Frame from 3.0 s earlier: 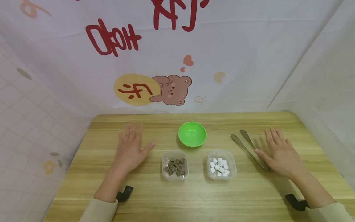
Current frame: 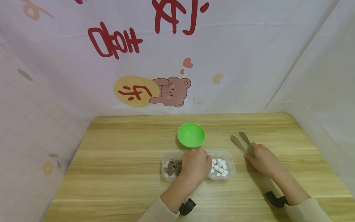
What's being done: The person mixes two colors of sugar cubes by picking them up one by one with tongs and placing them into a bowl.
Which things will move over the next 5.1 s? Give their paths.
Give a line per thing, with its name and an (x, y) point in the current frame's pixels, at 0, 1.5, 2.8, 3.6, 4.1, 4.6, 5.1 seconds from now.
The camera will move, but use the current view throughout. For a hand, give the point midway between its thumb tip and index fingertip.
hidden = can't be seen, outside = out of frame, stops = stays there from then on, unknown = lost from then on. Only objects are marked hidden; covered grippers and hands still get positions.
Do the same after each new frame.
metal tongs: (248, 150) (256, 138) (243, 155) (231, 160) (230, 161) (231, 161) (237, 157)
right hand: (251, 152) (261, 143) (248, 156) (244, 162) (245, 164) (245, 164) (238, 158)

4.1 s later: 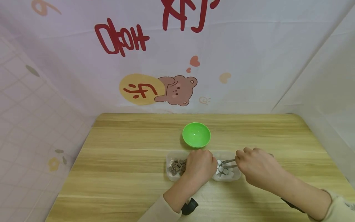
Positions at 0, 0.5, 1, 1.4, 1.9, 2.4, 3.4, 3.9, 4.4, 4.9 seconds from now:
metal tongs: (237, 163) (237, 163) (244, 159) (243, 143) (224, 136) (238, 138) (245, 156) (237, 161) (234, 162) (233, 162)
white sugar cube: hidden (220, 165) (221, 159) (218, 143) (203, 135) (194, 138) stops
right hand: (252, 167) (252, 166) (245, 160) (247, 147) (227, 139) (241, 141) (246, 156) (250, 165) (250, 168) (247, 168)

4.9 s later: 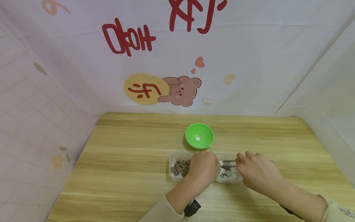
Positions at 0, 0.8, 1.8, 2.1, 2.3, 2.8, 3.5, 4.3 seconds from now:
metal tongs: (236, 163) (246, 146) (227, 135) (236, 135) (242, 135) (253, 145) (251, 161) (242, 163)
white sugar cube: (221, 163) (224, 143) (198, 135) stops
right hand: (251, 169) (251, 150) (231, 137) (241, 137) (248, 139) (259, 149) (257, 164) (252, 171)

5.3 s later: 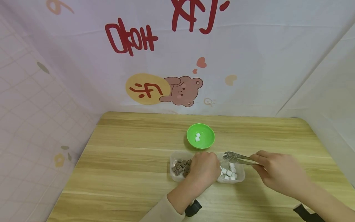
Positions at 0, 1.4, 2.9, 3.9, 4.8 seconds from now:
metal tongs: (247, 160) (236, 139) (245, 167) (245, 166) (239, 141)
white sugar cube: (225, 155) (200, 140) stops
white sugar cube: hidden hidden hidden (224, 167) (216, 136)
right hand: (251, 163) (242, 142) (253, 172) (253, 170) (247, 145)

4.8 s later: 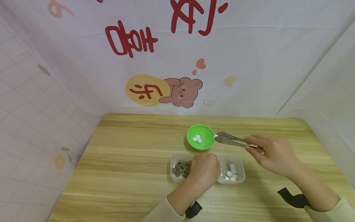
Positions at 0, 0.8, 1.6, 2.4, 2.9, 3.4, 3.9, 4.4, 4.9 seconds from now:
metal tongs: (239, 142) (236, 142) (251, 156) (242, 164) (236, 164) (240, 163) (250, 158) (241, 143) (228, 139)
white sugar cube: (216, 136) (198, 144) stops
white sugar cube: hidden hidden hidden hidden hidden (221, 167) (225, 158) (218, 138) (202, 143)
right hand: (247, 145) (243, 145) (257, 158) (250, 166) (245, 165) (246, 164) (258, 160) (250, 146) (236, 142)

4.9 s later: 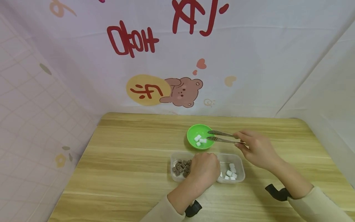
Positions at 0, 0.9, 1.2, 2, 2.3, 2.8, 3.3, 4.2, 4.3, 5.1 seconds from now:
metal tongs: (229, 138) (248, 146) (252, 151) (247, 163) (244, 166) (242, 166) (247, 158) (227, 139) (227, 139) (245, 143)
white sugar cube: hidden hidden hidden hidden hidden hidden (225, 158) (209, 136) (209, 137) (205, 139)
right hand: (236, 141) (254, 148) (259, 152) (255, 166) (255, 170) (251, 171) (251, 160) (235, 143) (235, 143) (252, 146)

